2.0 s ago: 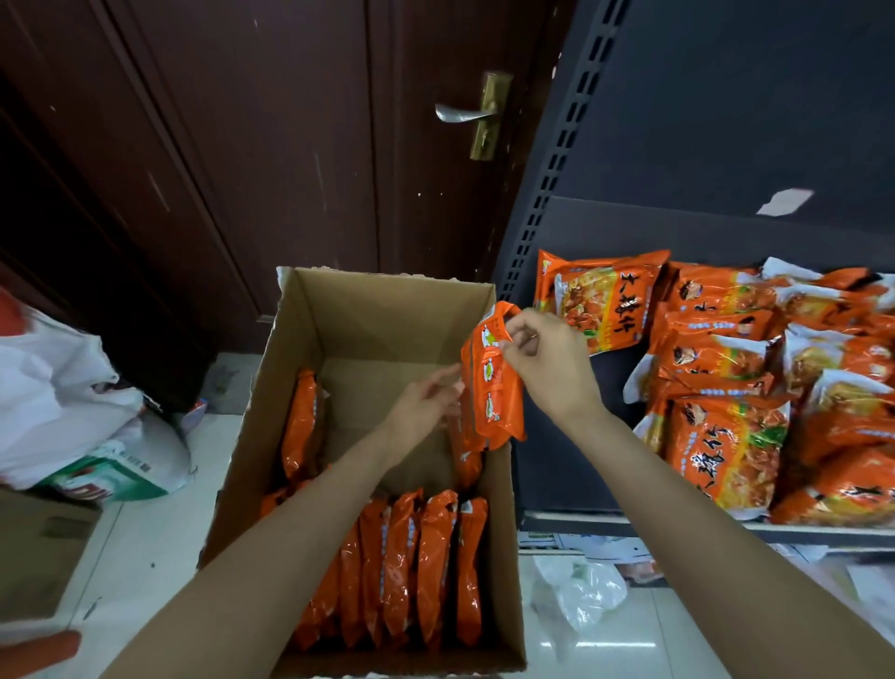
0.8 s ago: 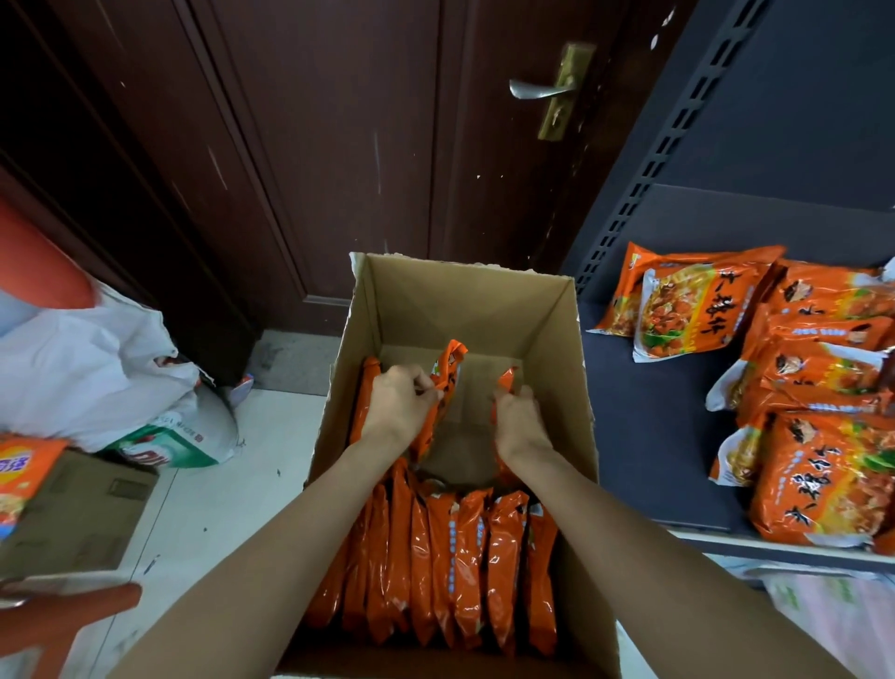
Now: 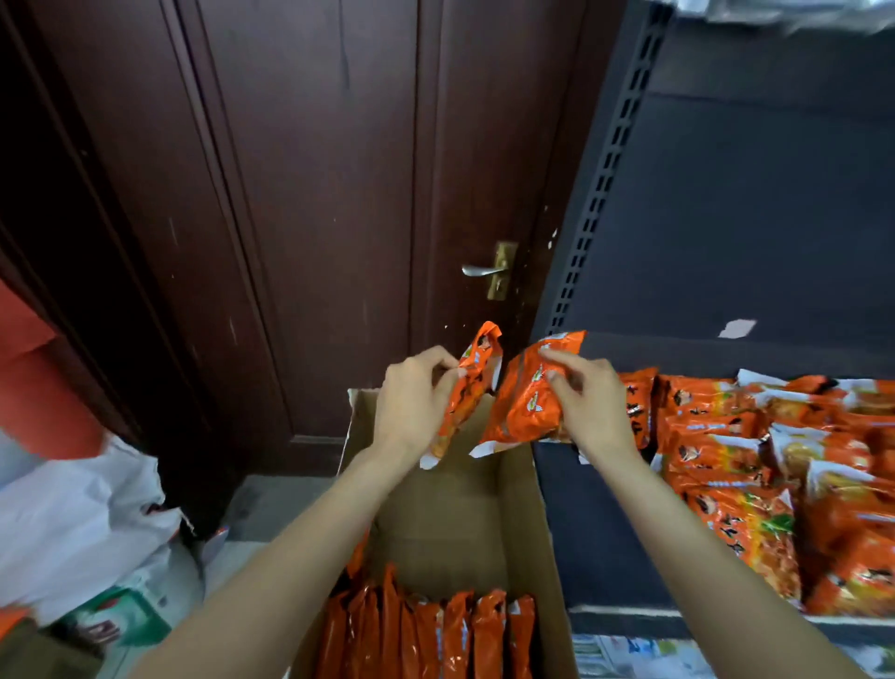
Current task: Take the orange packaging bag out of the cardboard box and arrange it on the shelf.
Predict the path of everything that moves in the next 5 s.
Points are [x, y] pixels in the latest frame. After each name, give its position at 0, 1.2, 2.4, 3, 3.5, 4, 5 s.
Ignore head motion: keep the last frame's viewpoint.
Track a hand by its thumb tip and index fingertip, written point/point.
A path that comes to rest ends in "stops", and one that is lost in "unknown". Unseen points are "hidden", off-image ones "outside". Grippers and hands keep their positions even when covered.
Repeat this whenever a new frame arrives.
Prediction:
orange noodle packet: [464, 392] [590, 407] [624, 454] [613, 439] stops
orange noodle packet: [529, 396] [633, 442] hidden hidden hidden hidden hidden
orange noodle packet: [358, 557] [358, 557] [358, 557] [358, 557] [367, 514] [371, 513] [341, 547]
left hand: [460, 366]/[461, 372] [586, 372]/[584, 382] [610, 428]/[604, 404] [361, 481]/[354, 448] [342, 514]/[338, 467] [337, 515]/[336, 467] [333, 557]/[324, 522]
right hand: [550, 371]/[538, 345] [628, 430]/[640, 430] [651, 441]/[658, 400] [452, 471]/[443, 453] [358, 530]/[364, 522] [374, 508]/[372, 509] [412, 562]/[417, 536]

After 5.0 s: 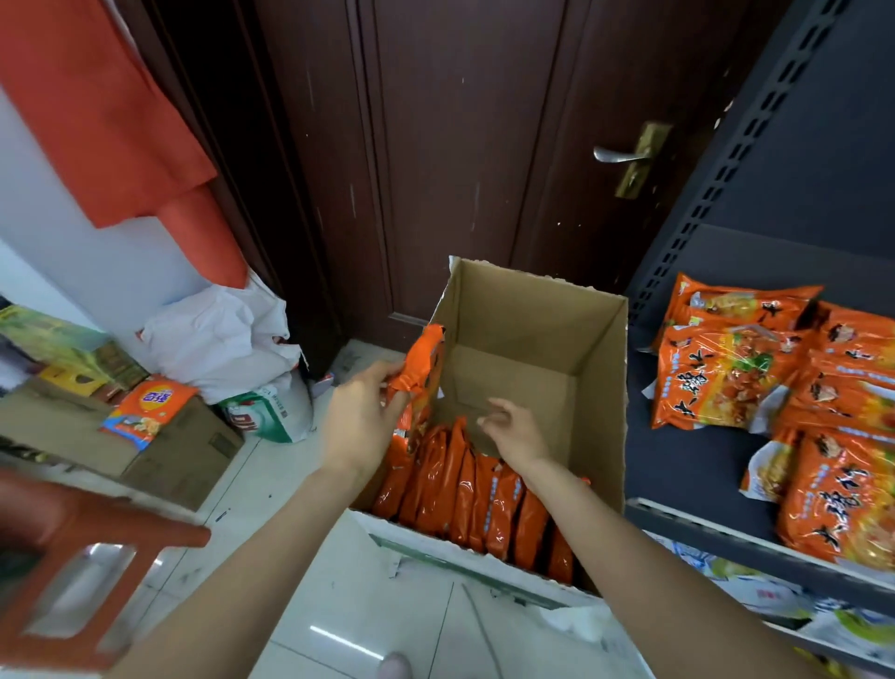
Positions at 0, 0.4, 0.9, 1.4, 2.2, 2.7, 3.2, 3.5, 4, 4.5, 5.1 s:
orange noodle packet: [417, 385] [412, 401] [438, 345] [658, 310] [713, 339] [711, 311] [743, 405] [705, 429] [698, 419] stops
orange noodle packet: [450, 473] [453, 475] [488, 391] [740, 381] [720, 409] [717, 406] [716, 380] [716, 366] stops
orange noodle packet: hidden hidden hidden hidden hidden hidden hidden hidden hidden [501, 506] [515, 476]
left hand: [409, 385]/[405, 357] [407, 391]/[404, 362] [431, 327]/[437, 312] [644, 290]/[659, 268] [707, 319]/[712, 299] [681, 296]/[700, 278] [719, 374]/[751, 362] [680, 394]/[707, 386] [585, 394]/[599, 365] [463, 446]/[464, 412] [464, 443]/[460, 428]
right hand: [476, 419]/[484, 401] [459, 433]/[459, 435] [528, 337]/[523, 344] [836, 331]/[835, 343] [756, 394]/[784, 370] [749, 363]/[786, 313] [774, 396]/[800, 364] [756, 424]/[770, 387] [664, 397]/[656, 368] [502, 451]/[506, 419] [518, 435]/[522, 414]

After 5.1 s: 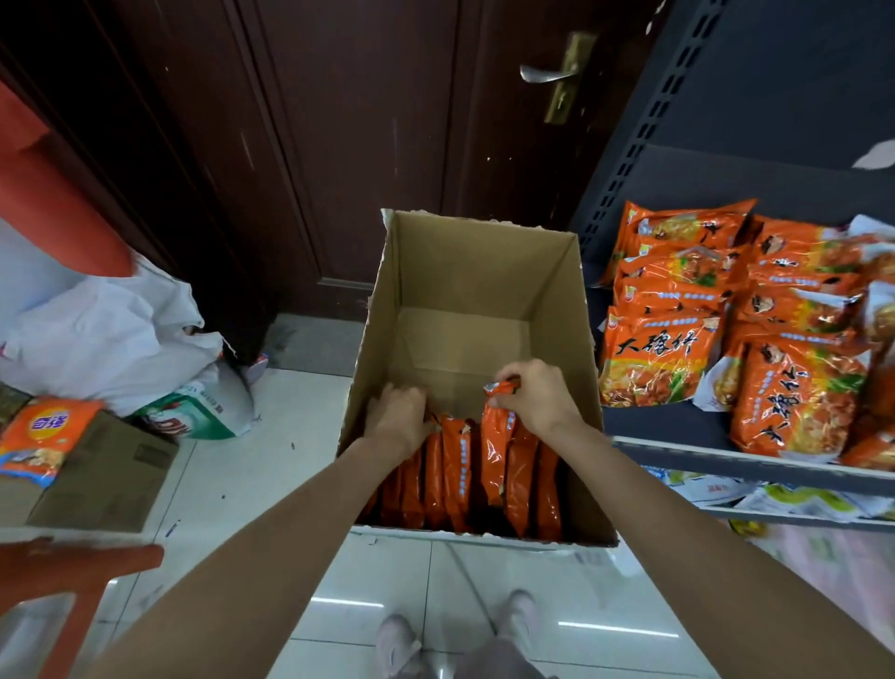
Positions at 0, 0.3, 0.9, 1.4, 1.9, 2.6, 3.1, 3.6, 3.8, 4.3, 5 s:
orange noodle packet: [496, 441] [512, 423] [631, 335] [721, 386] [666, 385] [625, 321] stops
orange noodle packet: [434, 479] [443, 457] [523, 330] [688, 346] [684, 339] [740, 337] [703, 386] [689, 381] [698, 370] [701, 392] [686, 383]
left hand: [436, 415]/[428, 399] [447, 395]/[449, 395] [526, 255]/[533, 255] [678, 267]/[680, 266] [671, 263]/[673, 260] [747, 257]/[756, 260] [668, 392]/[689, 315] [644, 376]/[665, 324] [657, 365]/[673, 314] [667, 367]/[678, 323] [461, 393]/[461, 368]
right hand: [492, 398]/[493, 375] [511, 379]/[508, 367] [686, 262]/[686, 250] [779, 322]/[788, 318] [659, 403]/[690, 320] [720, 358]/[732, 301] [705, 401]/[738, 362] [695, 403]/[729, 351] [705, 387]/[736, 343] [711, 406]/[756, 325] [508, 403]/[501, 376]

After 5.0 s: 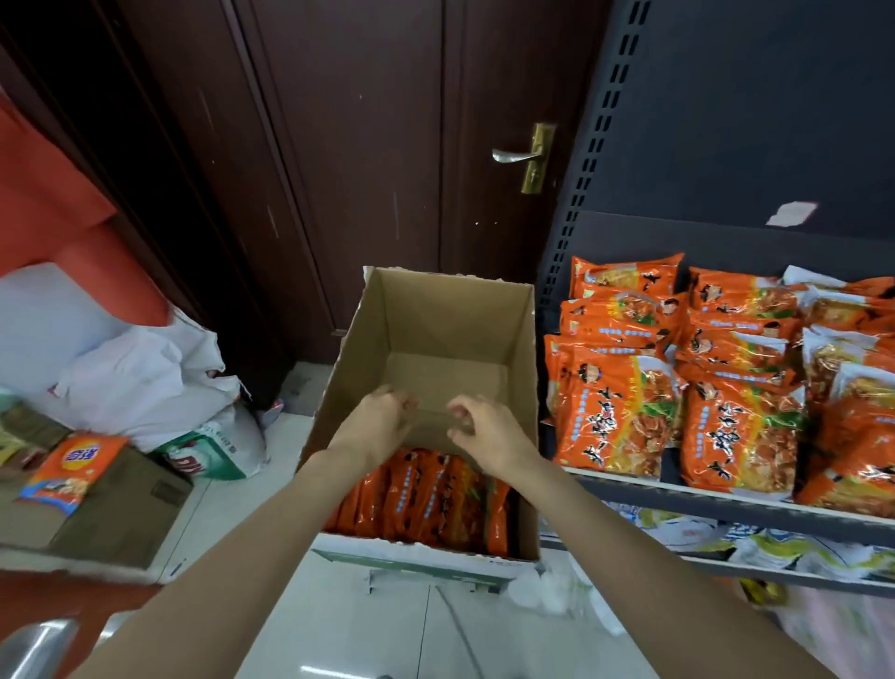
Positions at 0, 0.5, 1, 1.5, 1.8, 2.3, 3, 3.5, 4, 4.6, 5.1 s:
orange noodle packet: [431, 497] [426, 502] [452, 453] [446, 431] [475, 364] [776, 386] [739, 437] [723, 428] [747, 437] [727, 436] [727, 436]
orange noodle packet: [403, 493] [403, 493] [400, 502] [393, 431] [405, 375] [772, 414] [776, 469] [772, 463] [816, 476] outside outside
left hand: [407, 421]/[412, 400] [385, 448]/[388, 423] [402, 456]/[401, 442] [401, 386]/[406, 391] [427, 294]/[433, 302] [764, 288]/[765, 298] [740, 371]/[747, 376] [722, 365]/[737, 374] [731, 358]/[759, 369] outside outside
right hand: [447, 430]/[445, 407] [443, 461]/[438, 462] [459, 418]/[458, 417] [459, 391]/[455, 389] [504, 318]/[493, 318] [836, 325]/[823, 332] [747, 484]/[749, 386] [732, 457]/[747, 372] [762, 439]/[769, 374] outside outside

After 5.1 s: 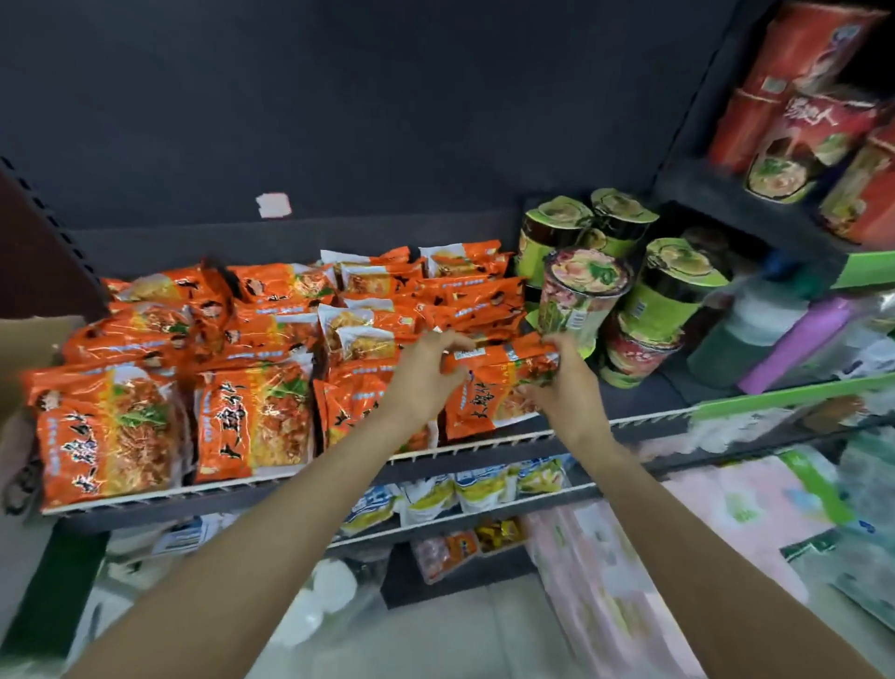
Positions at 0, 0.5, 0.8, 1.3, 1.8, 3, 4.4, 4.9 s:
orange noodle packet: [501, 386] [493, 392] [481, 393] [471, 403] hidden hidden hidden hidden
orange noodle packet: hidden hidden hidden hidden hidden hidden [24, 284] [19, 303]
left hand: [465, 364]/[475, 345] [460, 367]/[464, 344] [456, 367]/[455, 341] [213, 420]/[223, 400] outside outside outside outside
right hand: [523, 383]/[535, 339] [532, 403]/[509, 359] [507, 391]/[494, 356] [259, 420]/[245, 400] outside outside [44, 255]/[48, 245] [26, 289]/[30, 264]

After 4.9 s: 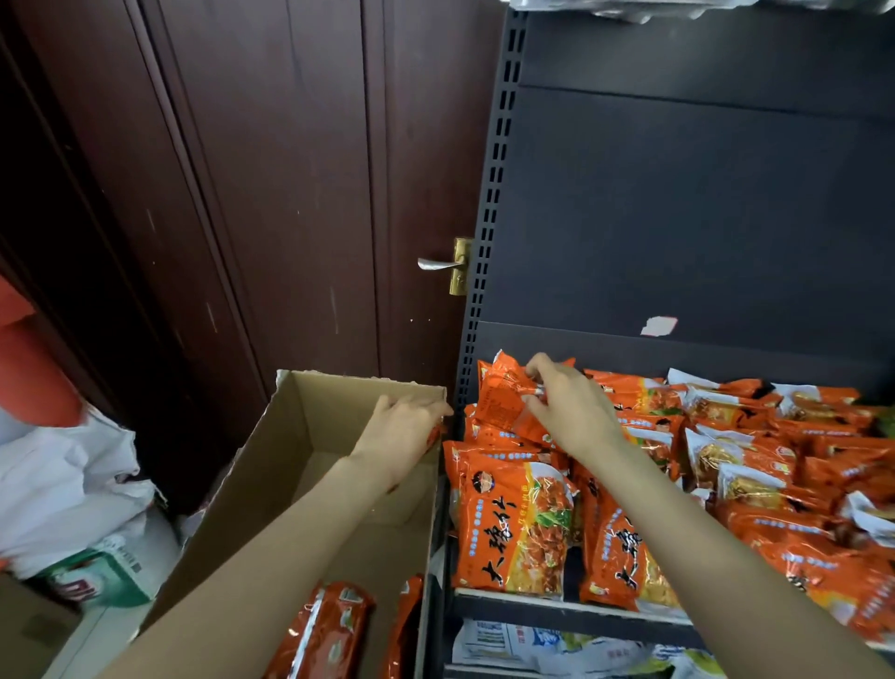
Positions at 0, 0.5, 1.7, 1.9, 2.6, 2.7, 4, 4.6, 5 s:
orange noodle packet: [512, 399] [522, 385] [516, 402] [517, 400] [521, 393] [519, 396] [500, 411] [503, 412] [504, 430]
orange noodle packet: [427, 441] [403, 502] [409, 499] [410, 497] [411, 495] [412, 496] [413, 510] [415, 516] [412, 520]
left hand: [421, 420]/[451, 392] [443, 435]/[468, 420] [454, 445]/[465, 441] [450, 441]/[466, 441] [448, 450]/[465, 446] [451, 448]/[469, 442] [441, 477]/[463, 471] [442, 477]/[467, 460] [442, 479]/[468, 465]
right hand: [524, 389]/[527, 367] [533, 357]/[518, 313] [566, 405]/[534, 375] [556, 410]/[535, 387] [544, 361]/[544, 349] [540, 366]/[539, 354] [514, 369]/[499, 358] [519, 378]/[501, 368] [521, 388]/[503, 381]

